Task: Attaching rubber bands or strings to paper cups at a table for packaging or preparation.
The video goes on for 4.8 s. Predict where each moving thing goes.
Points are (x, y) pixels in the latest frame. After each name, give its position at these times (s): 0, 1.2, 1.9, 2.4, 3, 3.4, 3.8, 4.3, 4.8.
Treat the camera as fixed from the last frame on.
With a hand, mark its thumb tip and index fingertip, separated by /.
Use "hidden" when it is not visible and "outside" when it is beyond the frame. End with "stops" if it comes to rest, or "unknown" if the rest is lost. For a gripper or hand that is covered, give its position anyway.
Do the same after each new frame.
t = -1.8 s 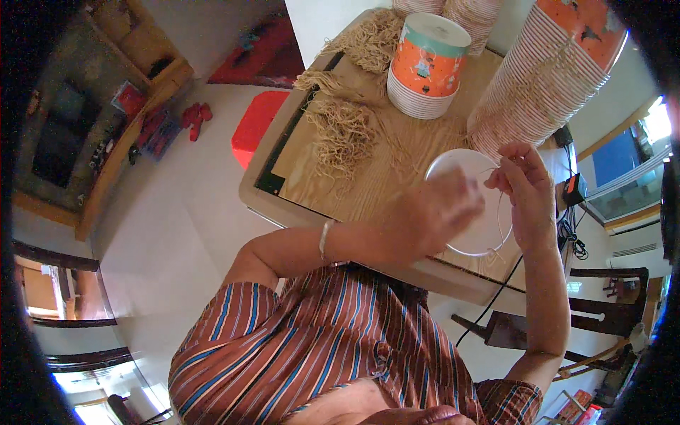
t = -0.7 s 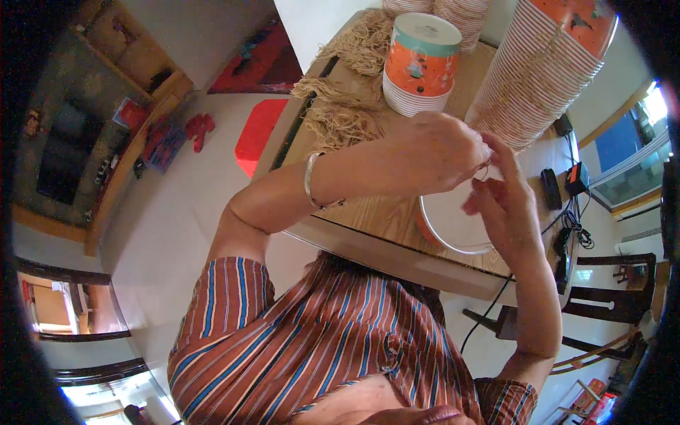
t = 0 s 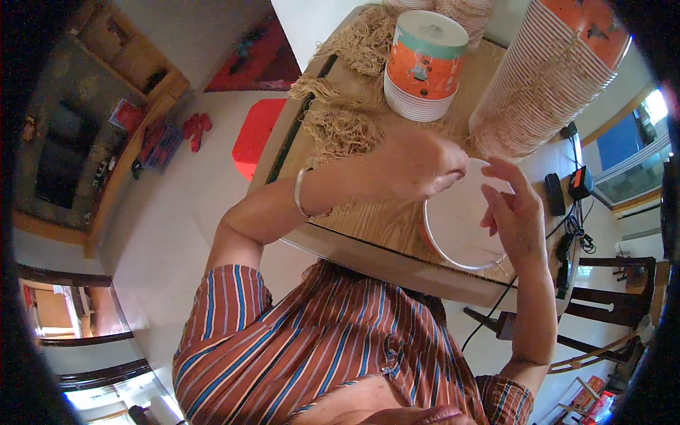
orange paper cup with white interior: (467, 214) (471, 215) (471, 215) (469, 219) (478, 235) stops
piece of tan twine: hidden (465, 214) (468, 216) (464, 221) (456, 213) stops
left hand: (454, 181)/(458, 172) (470, 179)/(456, 174) (465, 186)/(459, 182) (446, 170)/(446, 156) (445, 211)/(447, 195) (444, 212)/(446, 197) stops
right hand: (483, 192)/(487, 170) (471, 186)/(469, 193) (468, 193)/(469, 193) (472, 197)/(468, 203) (466, 211)/(461, 217) (464, 212)/(459, 215) (463, 211)/(458, 216) (459, 215)/(454, 219) (460, 212)/(452, 218)

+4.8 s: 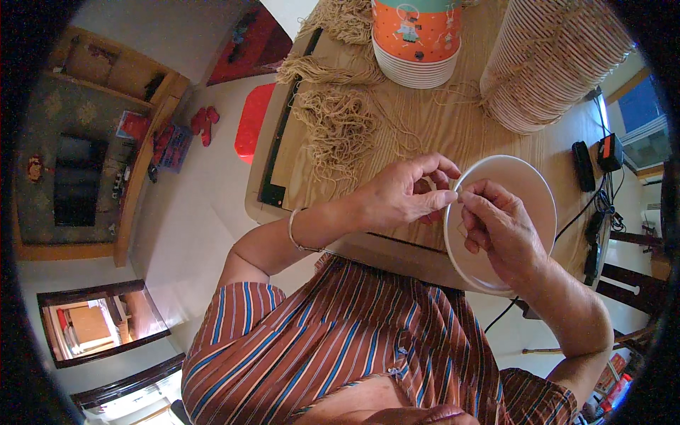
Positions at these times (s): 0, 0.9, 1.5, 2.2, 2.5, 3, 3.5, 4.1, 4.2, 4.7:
piece of tan twine: (461, 195) (458, 191) (458, 190) (451, 188) (456, 185) (454, 189) (446, 180) (449, 188) (449, 187) hidden
left hand: (453, 199)/(457, 180) (445, 195)/(458, 182) (445, 193)/(451, 183) (439, 177)/(445, 177) (443, 190)/(451, 182) (443, 197)/(448, 188) (429, 171)/(431, 169) (444, 186)/(444, 180) (444, 188)/(442, 184) (440, 196)/(441, 187)

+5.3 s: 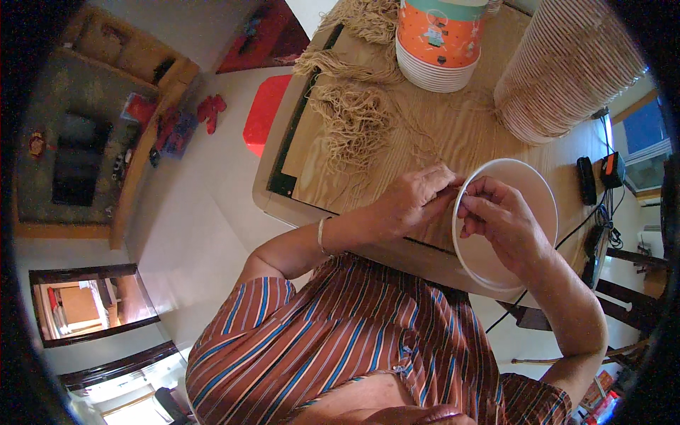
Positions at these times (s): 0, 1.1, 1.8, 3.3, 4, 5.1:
piece of tan twine: hidden (443, 190) (455, 192) (452, 189) (470, 196) (462, 199)
left hand: (454, 202)/(463, 179) (436, 202)/(453, 174) (445, 198)/(446, 189) (412, 186)/(419, 185) (394, 164)/(401, 154) (434, 191)/(448, 181)
right hand: (469, 197)/(460, 199) (472, 199)/(464, 200) (468, 204)/(463, 205) (485, 201)/(483, 204) (486, 208)/(488, 212) (471, 204)/(473, 207)

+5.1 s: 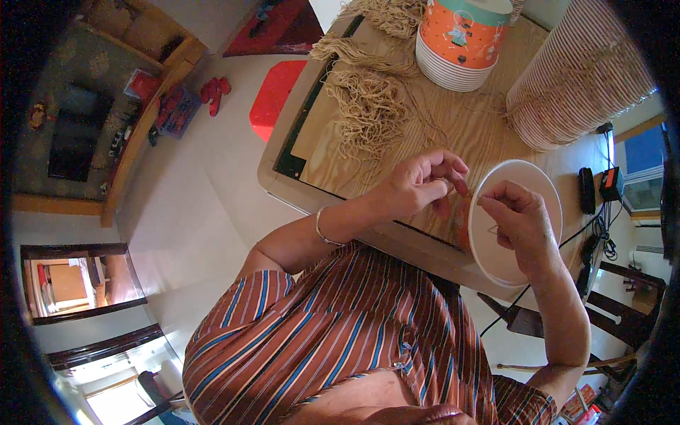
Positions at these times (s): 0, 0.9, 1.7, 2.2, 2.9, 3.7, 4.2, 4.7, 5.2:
orange paper cup with white interior: (510, 223) (508, 223) (510, 219) (509, 223) (518, 218) (519, 230) (521, 231) (518, 227) (518, 227)
piece of tan twine: (476, 195) (470, 196) (465, 185) (469, 185) (504, 169) (506, 193) (504, 198) (502, 202) (500, 206)
left hand: (449, 186)/(462, 177) (450, 191)/(452, 186) (427, 172)/(432, 175) (440, 161)/(445, 157) (509, 179)/(508, 170) (489, 218)/(501, 210) (485, 231)/(492, 229) (483, 244)/(488, 231) (490, 207)/(491, 199)
right hand: (484, 201)/(486, 204) (483, 201)/(484, 204) (490, 195)/(493, 200) (498, 194)/(497, 198) (495, 200)/(495, 172) (512, 185)/(506, 200) (510, 185)/(505, 199) (501, 182)/(492, 193) (499, 195)/(492, 200)

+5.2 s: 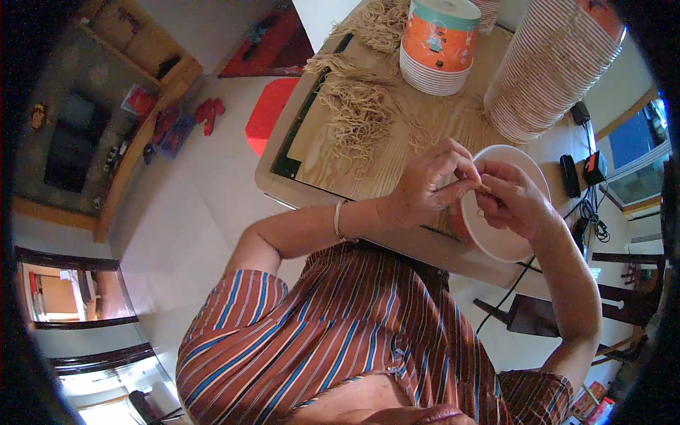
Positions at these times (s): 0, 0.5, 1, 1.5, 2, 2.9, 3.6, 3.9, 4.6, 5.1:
piece of tan twine: (481, 187) (468, 169) (474, 169) (476, 171) stops
left hand: (473, 188)/(472, 180) (462, 169)/(462, 159) (467, 168)/(468, 159) (470, 174)/(469, 168) (466, 177)/(468, 170) (464, 173)/(467, 167) (462, 178)/(462, 165) (466, 179)/(463, 169) (464, 178)/(465, 174) (464, 170)/(470, 172)
right hand: (479, 177)/(474, 184) (475, 179)/(473, 182) (477, 181)/(479, 181) (482, 178)/(485, 175) (480, 179)/(485, 178) stops

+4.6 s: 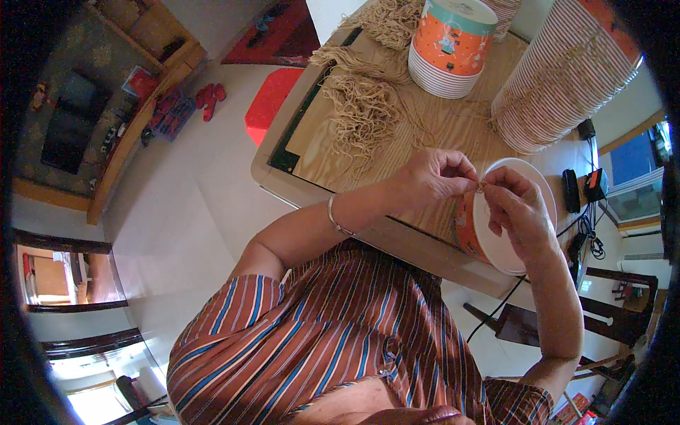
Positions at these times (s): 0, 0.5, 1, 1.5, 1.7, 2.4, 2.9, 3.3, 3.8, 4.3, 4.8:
left hand: (470, 187)/(471, 183) (471, 179)/(476, 182) (474, 181)/(477, 183) (476, 184)/(478, 185) (477, 184)/(478, 186) (479, 185)/(479, 185) (483, 196)/(480, 182) (481, 194)/(477, 184) (479, 186)/(477, 184) (481, 184)/(476, 180) (475, 190)/(477, 185)
right hand: (490, 186)/(486, 190) (482, 189)/(486, 189) (486, 193)/(492, 183) (488, 192)/(490, 190) (493, 189)/(493, 190) (488, 190)/(489, 188) (490, 188)/(488, 194) (493, 186)/(489, 192) (503, 181)/(497, 177) (491, 188)/(491, 181) (491, 188)/(493, 192)

